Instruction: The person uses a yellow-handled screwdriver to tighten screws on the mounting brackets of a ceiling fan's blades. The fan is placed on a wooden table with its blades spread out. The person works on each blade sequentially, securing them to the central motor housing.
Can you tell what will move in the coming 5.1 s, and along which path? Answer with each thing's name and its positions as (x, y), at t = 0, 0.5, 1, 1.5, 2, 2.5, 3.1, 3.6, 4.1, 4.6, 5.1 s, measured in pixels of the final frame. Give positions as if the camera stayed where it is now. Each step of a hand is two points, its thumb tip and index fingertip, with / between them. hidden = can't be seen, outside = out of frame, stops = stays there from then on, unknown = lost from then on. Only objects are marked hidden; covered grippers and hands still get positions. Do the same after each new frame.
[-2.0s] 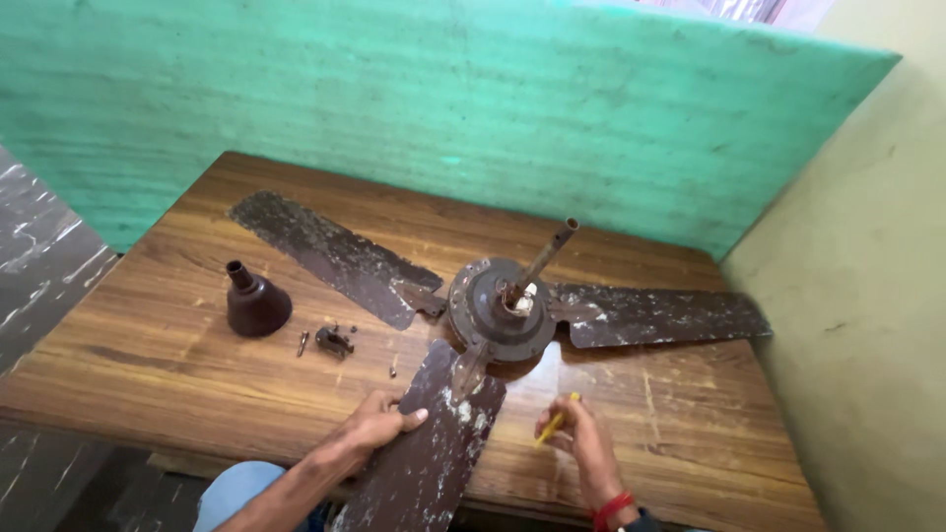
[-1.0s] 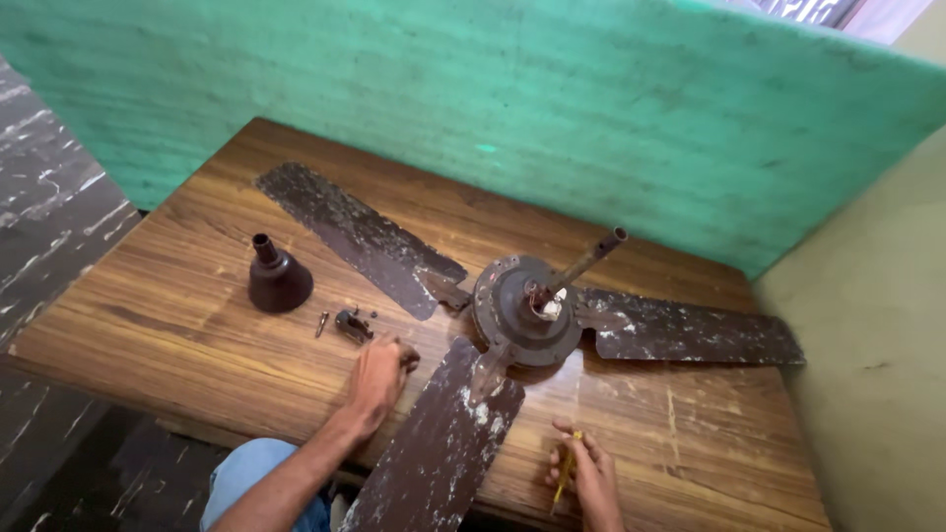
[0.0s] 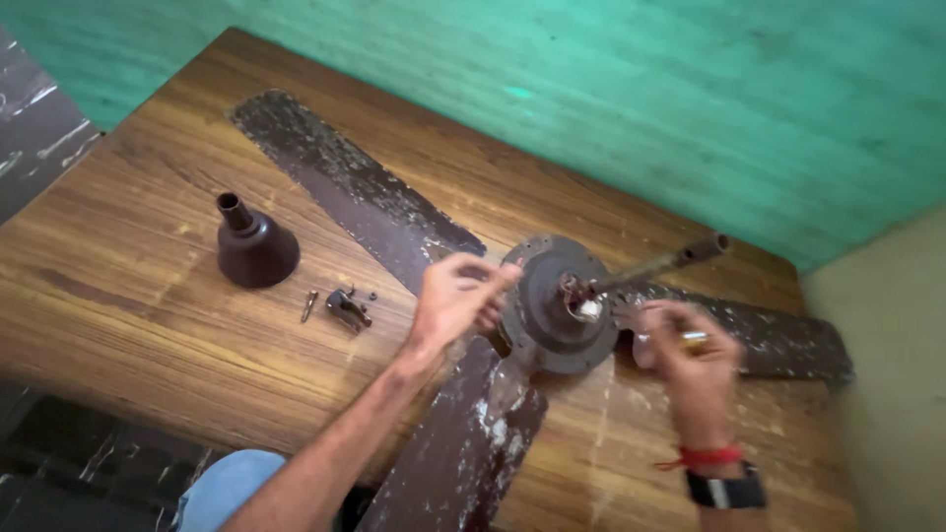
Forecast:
yellow-handled screwdriver: (690, 341) (652, 313) (655, 324) (655, 325) (647, 324) (644, 323) (645, 256) (613, 240) (607, 244) stops
worn brown fan blade: (359, 192) (370, 197) (370, 198) (376, 180) (403, 167) (470, 124) (487, 132) (490, 135) (488, 135) (495, 139) (496, 143)
left hand: (505, 280)/(496, 278) (482, 294)/(481, 300) (476, 277)/(478, 282) (455, 247)/(477, 263) (486, 258)/(482, 258) (523, 236)/(520, 236) stops
right hand: (649, 319)/(645, 311) (629, 293)/(624, 282) (631, 301)/(628, 295) (629, 300)/(628, 294) (635, 293)/(625, 298) (634, 293)/(623, 289) (612, 244)/(607, 235) (576, 234)/(579, 225) (581, 237)/(583, 231) (575, 241)/(577, 233) (568, 242)/(571, 233)

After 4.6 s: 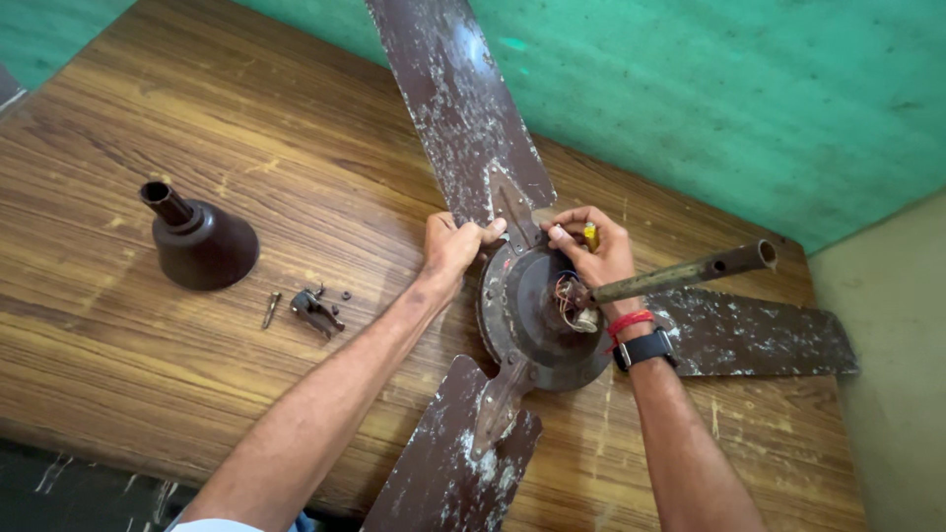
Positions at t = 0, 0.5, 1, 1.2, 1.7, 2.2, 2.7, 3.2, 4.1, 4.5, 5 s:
right hand: (553, 230)/(555, 221) (545, 232)/(549, 221) (551, 231)/(552, 222) (549, 235)/(550, 226) (536, 240)/(545, 233) (552, 232)/(549, 218) (552, 230)/(551, 219) (550, 232)/(546, 222) (544, 239)/(547, 222) (544, 240)/(545, 223) (550, 233)/(548, 219)

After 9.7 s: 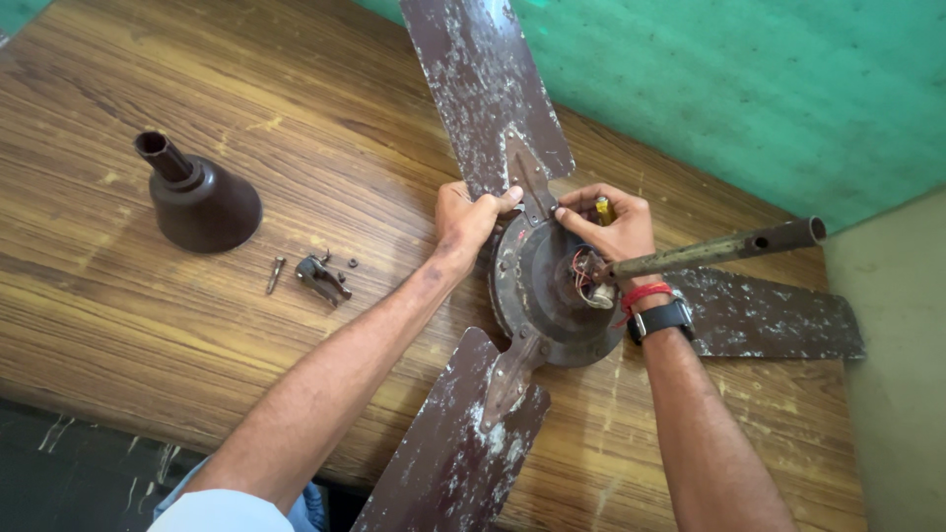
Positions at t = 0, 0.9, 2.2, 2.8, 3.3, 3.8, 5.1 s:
yellow-handled screwdriver: (603, 208) (607, 207) (600, 180) stops
right hand: (562, 213)/(566, 203) (623, 179)/(629, 156) (616, 175)/(646, 144) (614, 177)/(641, 144) (621, 173)/(637, 139) (615, 175)/(635, 143) (625, 170)/(637, 153)

